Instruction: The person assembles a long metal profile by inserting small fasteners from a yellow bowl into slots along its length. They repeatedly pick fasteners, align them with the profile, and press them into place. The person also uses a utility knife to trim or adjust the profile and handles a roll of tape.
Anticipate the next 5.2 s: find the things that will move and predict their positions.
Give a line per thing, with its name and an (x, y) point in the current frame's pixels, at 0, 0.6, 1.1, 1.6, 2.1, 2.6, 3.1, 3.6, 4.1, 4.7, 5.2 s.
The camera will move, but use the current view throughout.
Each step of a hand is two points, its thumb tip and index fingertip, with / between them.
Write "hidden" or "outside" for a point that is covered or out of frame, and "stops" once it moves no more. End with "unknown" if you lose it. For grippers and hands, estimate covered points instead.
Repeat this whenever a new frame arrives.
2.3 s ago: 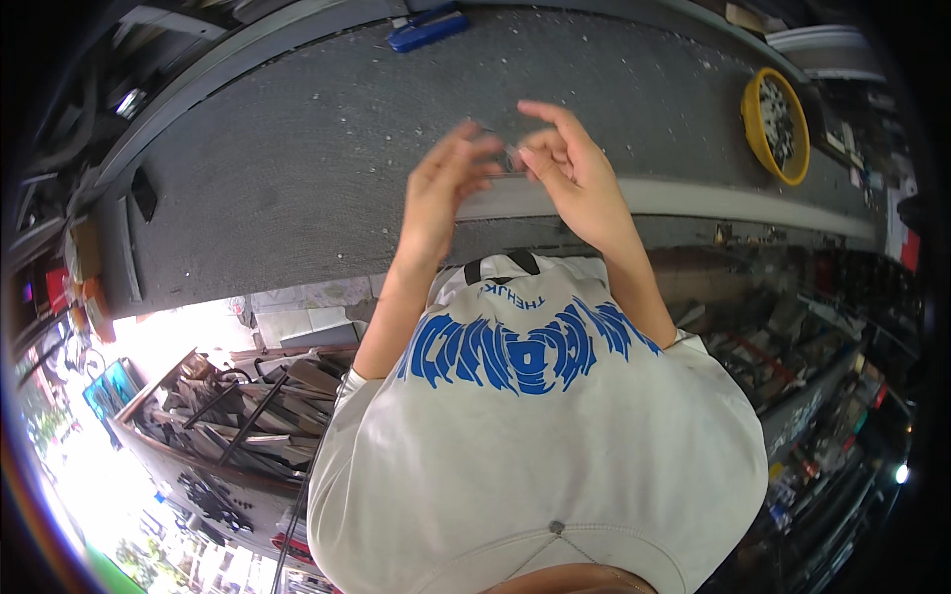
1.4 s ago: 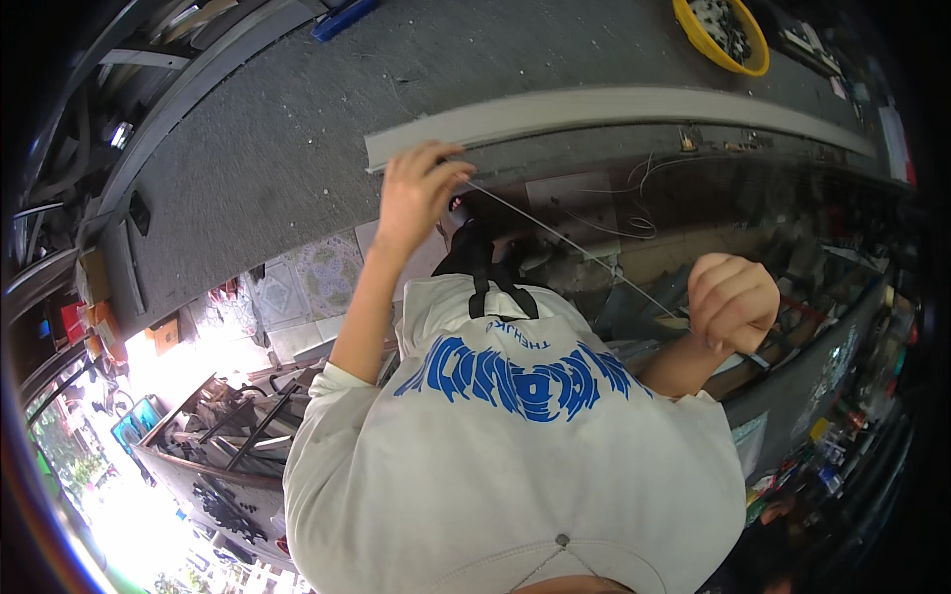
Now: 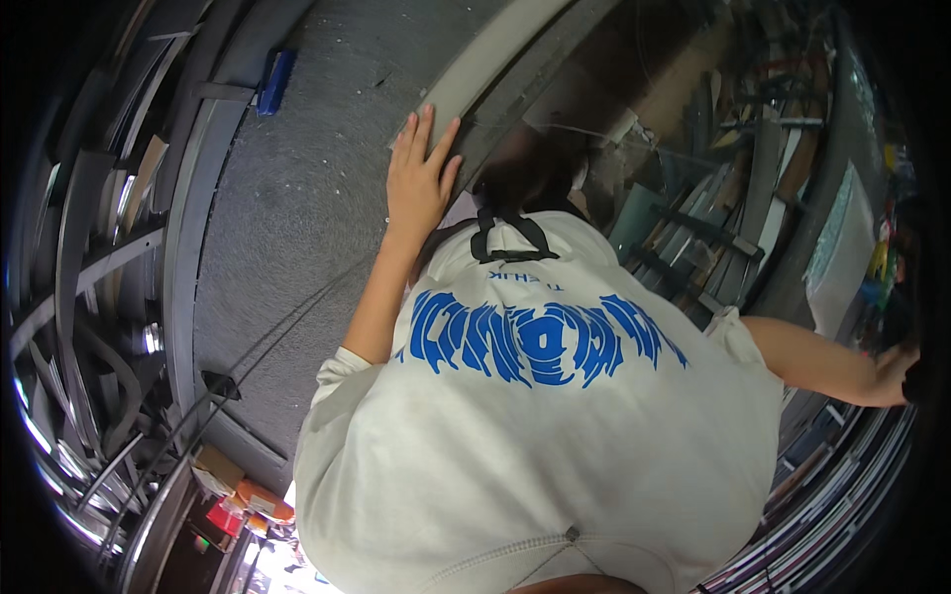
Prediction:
long grey metal profile: (498, 42) (480, 60) (490, 61) (482, 74) (474, 87) (470, 88) (478, 74) (487, 38) (495, 37) (490, 43) (493, 49)
thin grey cord: hidden (460, 123) (470, 121) (494, 132) (492, 133) (493, 136) (507, 141) (430, 106) (452, 101) (465, 111) (472, 136)
left hand: (459, 157)/(456, 119) (448, 131)/(440, 121) (463, 124)/(453, 122) (480, 131)/(467, 126) (491, 137)/(480, 123) (488, 141)/(478, 126) (406, 105)/(398, 107) (420, 101)/(410, 101) (447, 104)/(436, 98) (459, 115)/(449, 100) (458, 148)/(409, 112)

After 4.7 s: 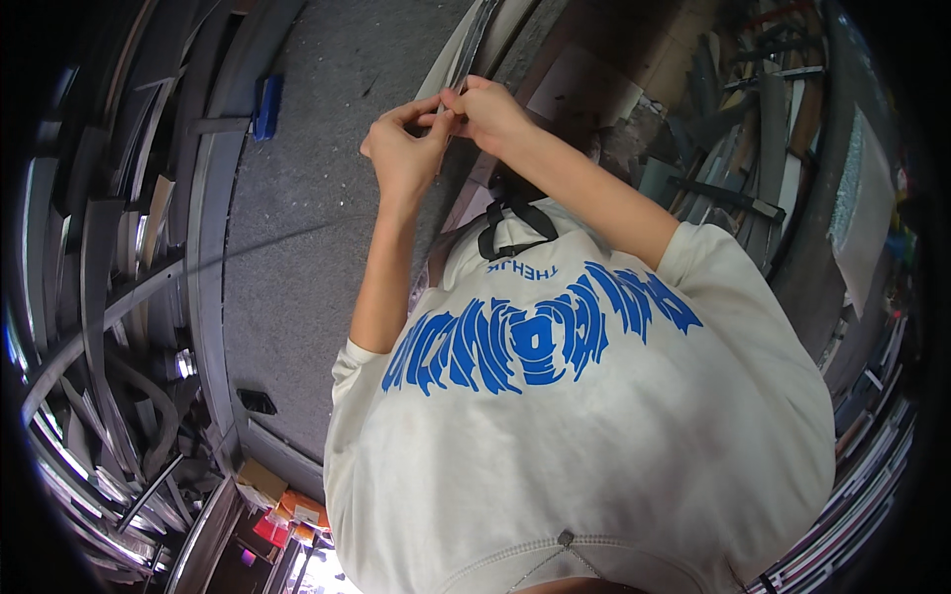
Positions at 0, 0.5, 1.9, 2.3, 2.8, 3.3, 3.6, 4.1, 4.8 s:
thin grey cord: (449, 107) (462, 130) (495, 97) (474, 105) stops
left hand: (445, 111)/(435, 99) (454, 144)/(400, 116) (514, 215)/(507, 188) (595, 213)/(615, 214) (578, 201)/(556, 187) (585, 228)/(572, 235) (548, 217)/(550, 248) (519, 216)/(529, 232) (540, 293)/(549, 300)
right hand: (434, 89)/(435, 94) (472, 126)/(479, 114) (538, 106)/(539, 97) (584, 151)/(592, 144) (612, 124)/(620, 120) (653, 159)/(610, 130) (662, 149)/(625, 146) (641, 124)/(619, 134) (671, 142)/(685, 153)

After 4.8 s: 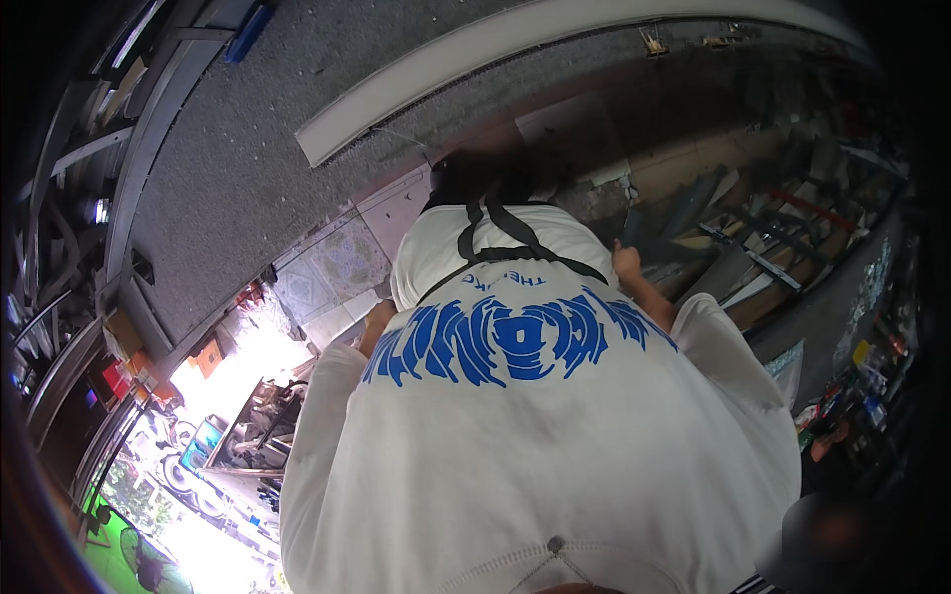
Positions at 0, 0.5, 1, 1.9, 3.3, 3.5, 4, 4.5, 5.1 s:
long grey metal profile: (565, 13) (565, 13) (565, 13) outside (718, 1) (714, 0) (721, 2) (722, 2) (738, 1)
thin grey cord: (401, 135) (401, 135) (400, 130) (652, 30) (651, 18) (639, 23) (638, 28) (644, 25) (646, 35)
left hand: (400, 299)/(408, 305) (430, 217)/(437, 210) (369, 137)/(349, 102) (630, 24)/outside (620, 21)/outside stops
right hand: (609, 238)/(615, 254) (539, 147)/(534, 154) (402, 127)/(410, 123) (649, 32)/(659, 38) (645, 17)/(656, 30) (639, 24)/(650, 31) (639, 27)/(644, 28) (642, 25)/(647, 23) (645, 28)/(643, 30)

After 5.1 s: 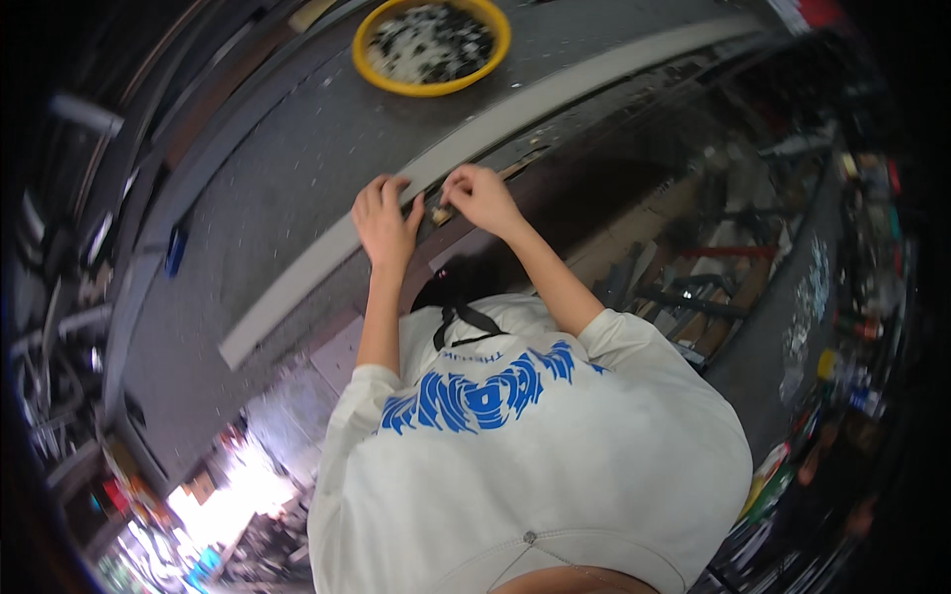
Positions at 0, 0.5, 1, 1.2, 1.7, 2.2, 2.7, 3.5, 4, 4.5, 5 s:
long grey metal profile: (483, 131) (516, 111) (595, 70) (584, 76) (584, 80) (599, 73) (515, 131) (614, 79) (612, 78) (636, 63) (711, 33)
thin grey cord: (444, 196) (601, 133) (647, 71) (664, 51) (658, 49) (702, 49) (677, 43) (661, 80) (644, 94) (739, 84) (726, 70)
left hand: (418, 197)/(403, 182) (428, 189)/(415, 171) (619, 83)/(609, 66) (607, 85)/(597, 65) (601, 83)/(594, 66) (578, 100)/(561, 74) (425, 214)/(402, 185) (633, 81)/(625, 58) (630, 82)/(623, 58) (632, 73)/(623, 57) (714, 45)/(706, 24)
right hand: (444, 188)/(447, 188) (608, 94)/(603, 97) (628, 88)/(632, 92) (621, 88)/(625, 92) (613, 78)/(618, 86) (658, 69)/(656, 71) (660, 80)/(662, 83) (644, 79)/(650, 86) (638, 75)/(653, 85) (721, 49)/(718, 51) (717, 49)/(718, 55)

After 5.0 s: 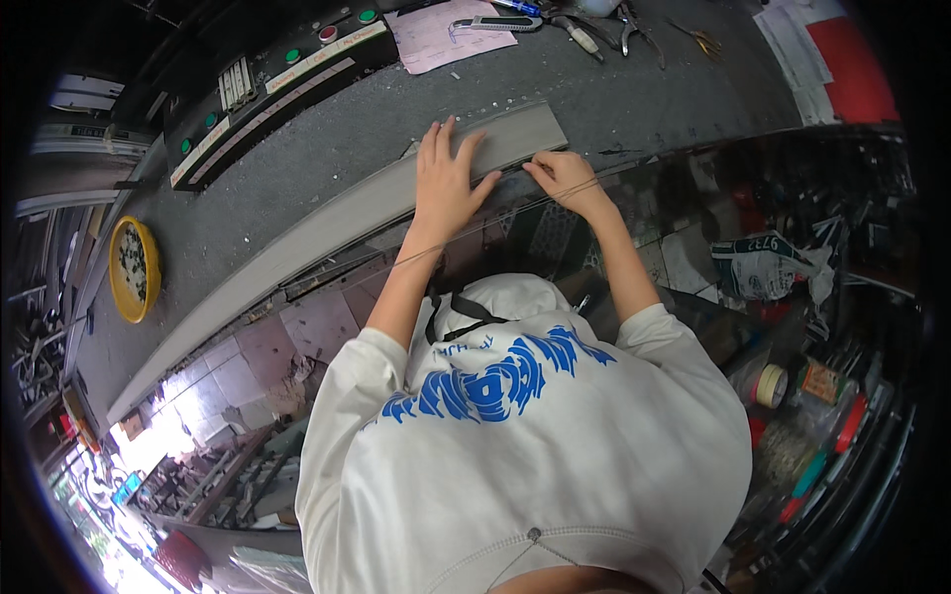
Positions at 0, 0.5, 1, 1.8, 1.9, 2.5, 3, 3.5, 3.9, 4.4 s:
long grey metal profile: (327, 226) (338, 223) (326, 232) (338, 225) (335, 229) (336, 231) (335, 230) (331, 228) (319, 239) (252, 365)
thin grey cord: (535, 205) (522, 201) (514, 209) (544, 186) (535, 203) (517, 200) (533, 164) (511, 159) (512, 158) (524, 152)
left hand: (489, 170)/(476, 130) (495, 168)/(482, 131) (498, 165)/(482, 132) (469, 167)/(454, 132) (468, 166)/(451, 131) (517, 171)/(509, 170) (472, 146)/(464, 140) (473, 134)/(469, 129) (469, 132)/(462, 136) (503, 149)/(490, 159)
right hand: (526, 165)/(539, 171) (520, 163)/(534, 171) (526, 153)/(543, 166) (733, 220)/(731, 219) (720, 218)/(719, 215) (706, 248)/(700, 254) (571, 151)/(563, 146) (518, 166)/(518, 158) (523, 160)/(525, 157) (518, 130)/(514, 130)

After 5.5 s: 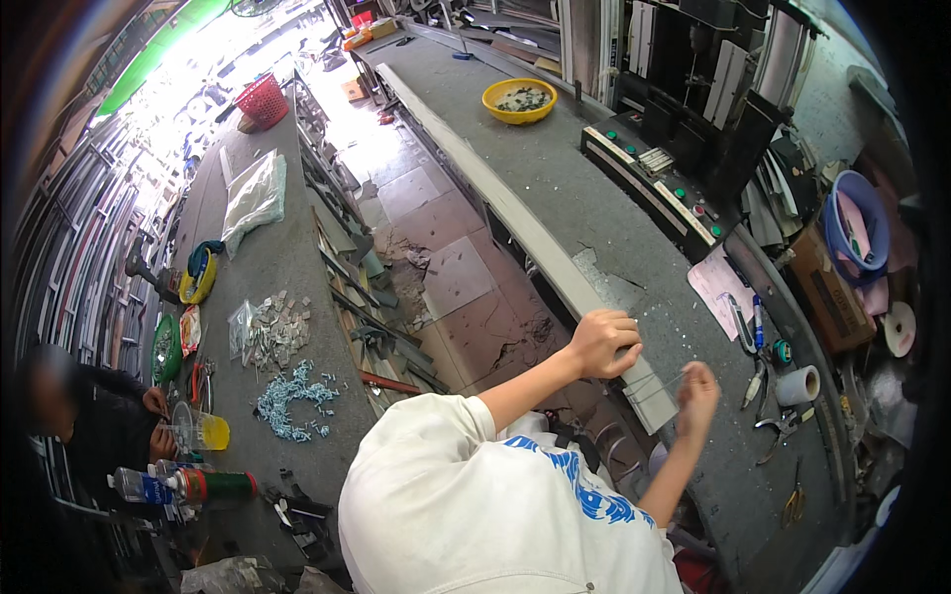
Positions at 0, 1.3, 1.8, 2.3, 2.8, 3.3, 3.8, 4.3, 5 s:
long grey metal profile: (505, 205) (513, 190) (553, 231) (576, 262) (581, 261) (581, 256) (578, 253) (577, 258) (547, 228)
thin grey cord: (643, 389) (661, 387) (662, 391) (650, 390) (657, 389) (652, 392) (654, 396) (651, 397) (660, 403)
left hand: (637, 347)/(630, 346) (653, 346)/(646, 346) (644, 341)/(644, 345) (641, 340)/(642, 343) (645, 335)/(649, 337) (649, 338)/(651, 338) (645, 338)/(650, 340) (641, 339)/(646, 342) (637, 343)/(644, 346)
right hand: (693, 361)/(682, 367) (700, 415)/(693, 427) (699, 413)/(689, 425) (692, 407)/(687, 406) (701, 363)/(694, 365) (638, 387)/(630, 394) (598, 426)/(592, 437) (589, 447)/(580, 457) (699, 378)/(690, 382)

